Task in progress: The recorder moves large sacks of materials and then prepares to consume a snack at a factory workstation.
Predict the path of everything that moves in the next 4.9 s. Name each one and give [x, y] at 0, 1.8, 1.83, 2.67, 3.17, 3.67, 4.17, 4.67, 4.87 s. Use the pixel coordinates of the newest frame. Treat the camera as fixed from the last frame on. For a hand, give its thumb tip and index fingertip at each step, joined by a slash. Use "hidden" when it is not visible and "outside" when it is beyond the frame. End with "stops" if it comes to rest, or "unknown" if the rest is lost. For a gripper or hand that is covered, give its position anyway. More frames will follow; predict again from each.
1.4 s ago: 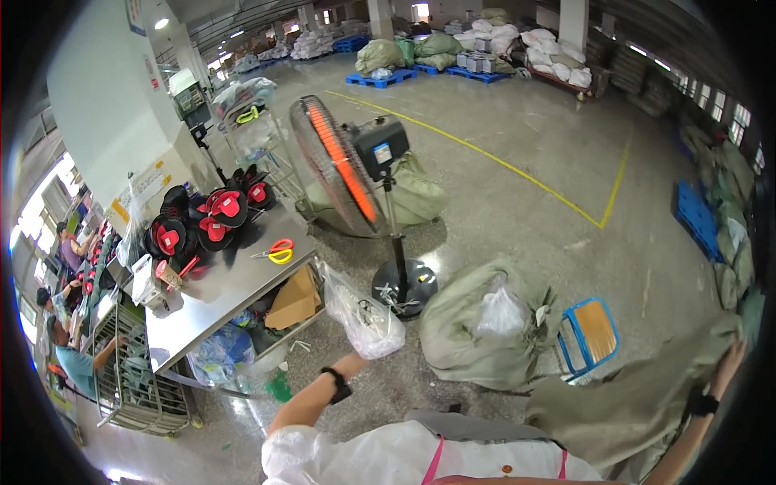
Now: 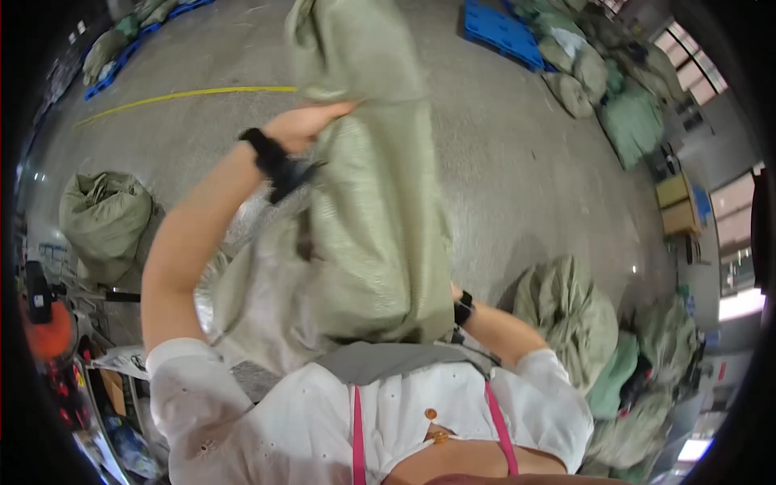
empty green woven sack: [364, 218] [163, 96] [158, 101] [123, 132] [121, 198] hidden hidden hidden hidden
large filled green woven sack: [104, 221] [104, 221] [104, 221] [106, 223] [91, 224] [78, 227] [99, 228] stops
left hand: [361, 119]/[367, 130] [159, 93]/[169, 96] [155, 97]/[165, 101] [117, 202]/[116, 206] [94, 213]/[95, 213] [67, 197]/[66, 199] [83, 187]/[82, 189] [174, 122]/[179, 123] [201, 119]/[206, 121]
right hand: [418, 279]/[406, 256] [174, 89]/[171, 79] [170, 92]/[166, 83] [123, 128]/[123, 129] [113, 197]/[113, 200] [127, 207]/[130, 213] [134, 190]/[138, 194] [155, 202]/[160, 210] [157, 211]/[161, 220]

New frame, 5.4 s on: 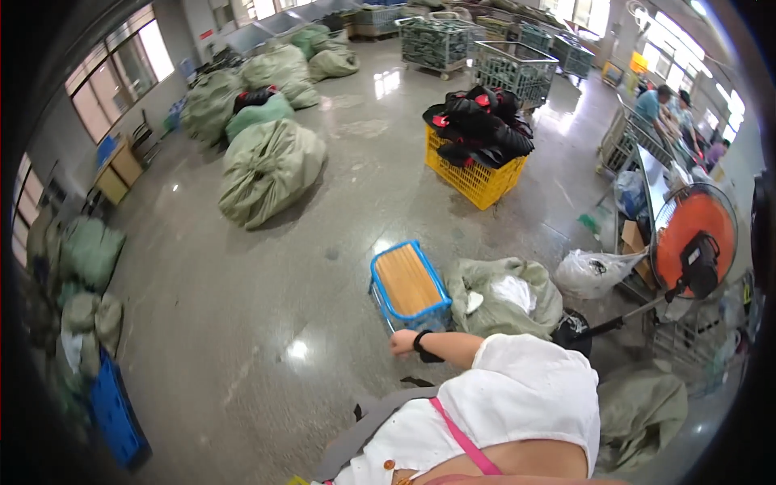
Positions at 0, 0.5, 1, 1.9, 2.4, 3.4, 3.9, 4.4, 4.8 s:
red drinking straw: hidden hidden hidden [678, 206] [678, 206] [678, 206] [677, 207] [670, 167] [669, 165]
red straw wrapper: hidden hidden hidden [679, 206] [679, 206] [679, 206] [678, 206] [670, 166] [669, 165]
left hand: [349, 424]/[348, 417] [272, 289]/[272, 272] [316, 25]/[337, 20] [481, 14]/[479, 17] [549, 132]/[555, 134] [603, 146]/[602, 149] [641, 158]/[644, 161] [662, 170]/[660, 174] [657, 168]/[656, 168]
right hand: [397, 354]/[400, 353] [422, 310]/[424, 311] [399, 229]/[399, 228] [428, 276]/[426, 282] [563, 224]/[568, 229] [670, 218]/[676, 222] [673, 223]/[673, 226] [662, 182]/[664, 184] [662, 173]/[664, 177]

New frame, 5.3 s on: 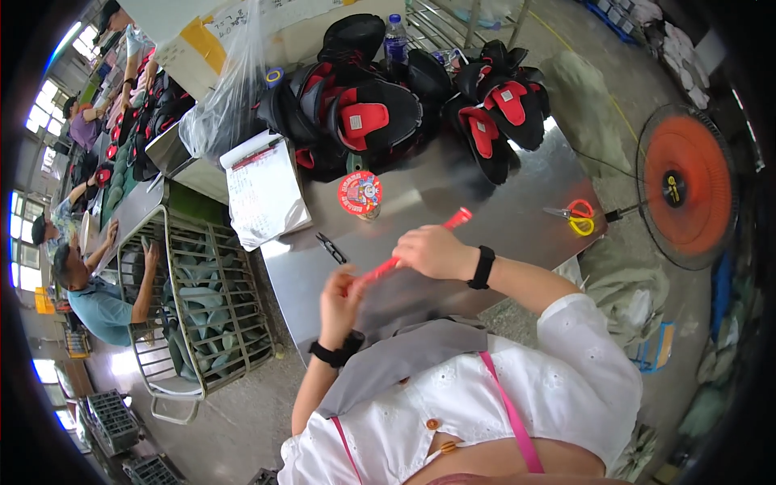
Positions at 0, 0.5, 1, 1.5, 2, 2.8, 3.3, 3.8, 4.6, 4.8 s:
red drinking straw: [394, 263] [377, 276] [375, 322] [390, 346] [333, 313] [312, 307] [336, 281] [369, 288] [397, 249] [397, 183]
red straw wrapper: [394, 263] [376, 276] [375, 323] [390, 348] [333, 315] [311, 309] [362, 297] [406, 306] [423, 251] [433, 167]
left hand: [361, 284]/[356, 275] [351, 265]/[346, 253] [364, 286]/[361, 285] [384, 301]/[381, 304] [338, 278]/[338, 282] [271, 283]/[278, 287] [360, 279]/[362, 284] [373, 268]/[385, 270] [391, 231]/[412, 231] [408, 237]/[406, 230]
right hand: [400, 268]/[406, 260] [410, 268]/[406, 284] [377, 290]/[374, 276] [390, 301]/[393, 298] [356, 281]/[357, 284] [373, 287]/[375, 289] [385, 274]/[386, 278] [406, 271]/[408, 272] [410, 235]/[403, 231] [414, 172]/[411, 174]

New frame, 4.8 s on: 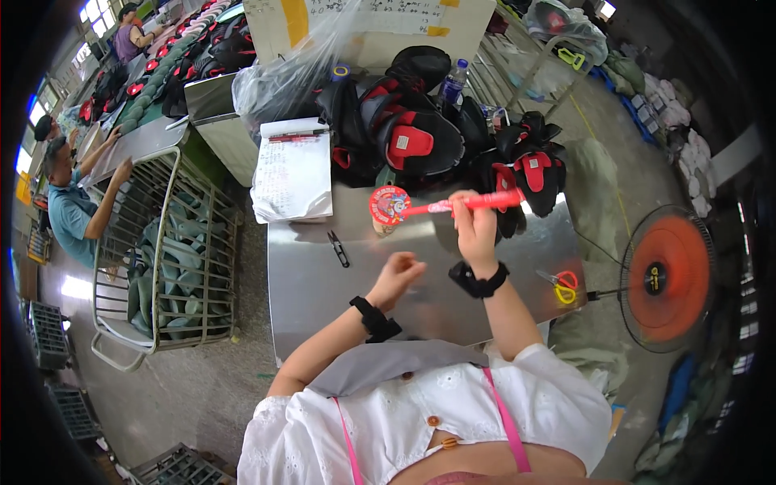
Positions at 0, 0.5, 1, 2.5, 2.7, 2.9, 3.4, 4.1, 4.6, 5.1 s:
drink cup with red lid: [388, 209] [389, 211] [386, 239] [386, 240] [386, 240] [387, 240] [390, 240] [388, 243] [381, 245] [381, 247]
red drinking straw: [449, 205] [418, 191] [411, 234] [401, 236] [398, 240] [401, 240] [404, 239] [367, 243] [375, 251] [382, 254]
red straw wrapper: [483, 201] [437, 178] [425, 230] [408, 231] [403, 237] [411, 236] [499, 228] [481, 270] [469, 275] [457, 281]
left hand: [417, 261]/[414, 255] [400, 233]/[381, 202] [397, 260]/[378, 231] [395, 252]/[390, 240] [394, 252]/[390, 241] [394, 252]/[391, 242] [393, 251]/[390, 243] [391, 242]/[378, 220] [395, 274]/[350, 229] [397, 262]/[369, 233]
right hand: [451, 203]/[447, 205] [411, 189]/[412, 190] [404, 237]/[405, 236] [397, 241]/[400, 226] [405, 235]/[406, 225] [415, 231]/[418, 226] [554, 229]/[550, 225] [495, 249]/[496, 251] [475, 255]/[476, 256] [458, 267]/[459, 267]

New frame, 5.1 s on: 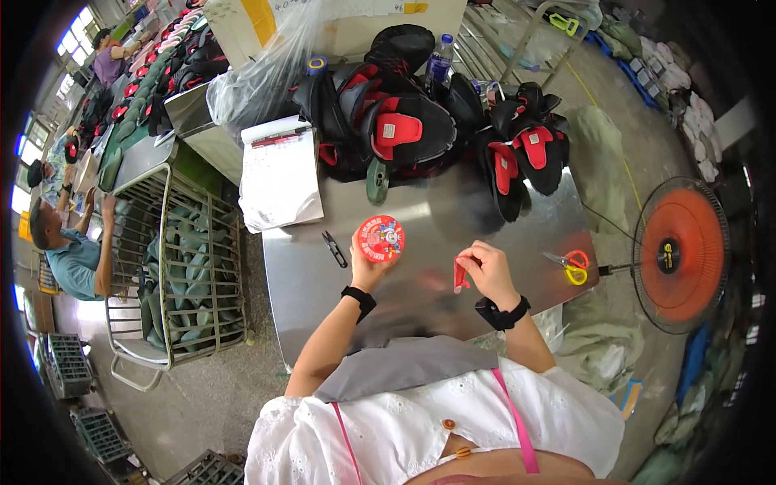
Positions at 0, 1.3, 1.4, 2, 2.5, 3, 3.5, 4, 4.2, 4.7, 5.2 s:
drink cup with red lid: [381, 240] [391, 358] [385, 363] [388, 391] [392, 409] [389, 408] [390, 397] [376, 409] [368, 420] [348, 433] [336, 426]
red drinking straw: [382, 247] [419, 414] [416, 422] [424, 444] [434, 456] [435, 453] [434, 445] [423, 454] [417, 464] [402, 473] [391, 467]
red straw wrapper: [460, 274] [421, 278] [419, 276] [430, 267] [426, 271] [422, 270] [428, 268] [422, 274] [419, 267] [505, 172] [499, 165]
left hand: [398, 254]/[367, 226] [401, 366]/[371, 319] [401, 371]/[360, 324] [406, 392]/[350, 357] [414, 416]/[363, 380] [412, 420]/[367, 376] [416, 418]/[366, 366] [404, 415]/[331, 381] [402, 427]/[316, 396] [386, 439]/[294, 414] [380, 429]/[281, 411]
right hand: [460, 258]/[461, 258] [434, 269]/[437, 269] [433, 268]/[436, 268] [435, 268]/[438, 266] [435, 272]/[439, 271] [431, 270]/[436, 271] [436, 269]/[440, 268] [434, 265]/[439, 267] [446, 256]/[449, 262] [557, 198]/[545, 202] [532, 200]/[532, 206]

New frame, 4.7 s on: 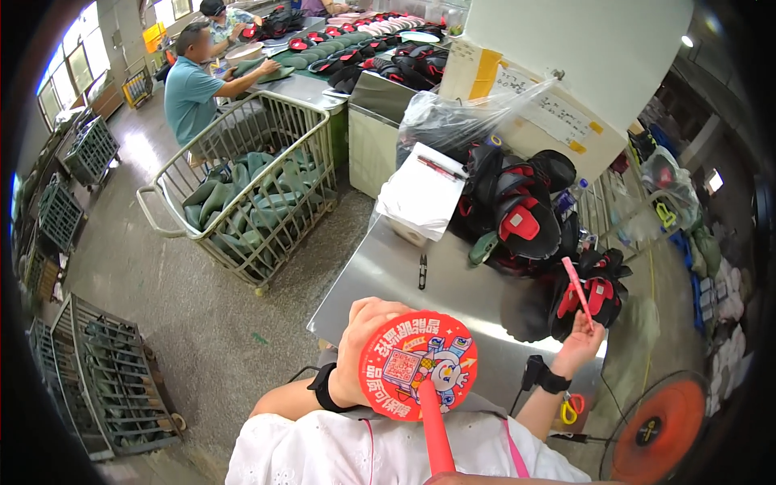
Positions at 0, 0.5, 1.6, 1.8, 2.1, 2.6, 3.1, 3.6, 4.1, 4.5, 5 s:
drink cup with red lid: [418, 365] [418, 352] [435, 339] [432, 341] [433, 340] [430, 347] [431, 347] [428, 343] [426, 342] [439, 304] [448, 310]
red drinking straw: [435, 427] [435, 413] [450, 400] [448, 402] [449, 402] [446, 409] [445, 409] [441, 405] [443, 410] [448, 325] [463, 296]
red straw wrapper: [577, 289] [577, 280] [547, 283] [544, 282] [541, 283] [538, 285] [535, 286] [532, 288] [533, 288] [537, 292] [482, 296]
left hand: [432, 395]/[408, 314] [431, 385]/[411, 300] [443, 374]/[429, 287] [442, 375]/[424, 288] [443, 379]/[426, 288] [442, 384]/[428, 295] [442, 387]/[427, 296] [440, 383]/[433, 304] [441, 381]/[424, 295] [449, 337]/[432, 276] [447, 334]/[452, 293]
right hand: [601, 324]/[591, 324] [585, 316]/[582, 321] [573, 307]/[572, 300] [569, 307]/[569, 299] [567, 307]/[566, 300] [565, 310]/[564, 301] [563, 309]/[560, 301] [561, 309]/[558, 302] [561, 309]/[558, 301] [565, 315]/[561, 309] [498, 309]/[501, 308]

